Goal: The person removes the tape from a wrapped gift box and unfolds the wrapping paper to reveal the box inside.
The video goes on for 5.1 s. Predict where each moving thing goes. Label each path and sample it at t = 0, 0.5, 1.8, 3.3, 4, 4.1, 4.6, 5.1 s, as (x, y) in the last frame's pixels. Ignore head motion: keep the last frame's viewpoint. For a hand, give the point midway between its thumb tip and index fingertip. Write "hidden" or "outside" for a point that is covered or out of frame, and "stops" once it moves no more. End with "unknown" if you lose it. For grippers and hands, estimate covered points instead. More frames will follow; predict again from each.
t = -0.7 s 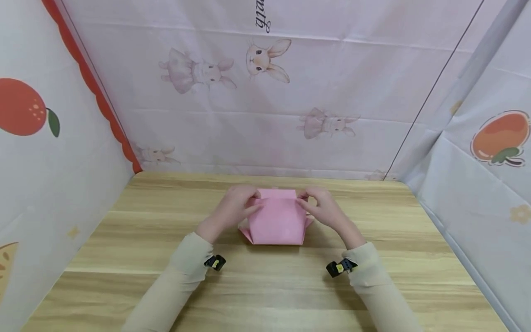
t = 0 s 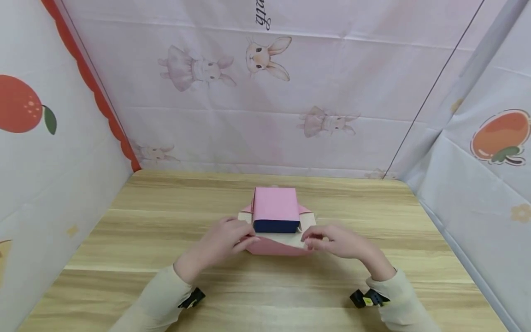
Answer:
pink wrapping paper with cream inner side: (276, 222) (279, 242) (278, 245) (279, 245) (278, 237) stops
left hand: (253, 241) (252, 275) (238, 264) (256, 207) (254, 171) (254, 170) (252, 184) (247, 193)
right hand: (300, 242) (298, 272) (306, 267) (300, 211) (295, 174) (295, 175) (295, 185) (299, 192)

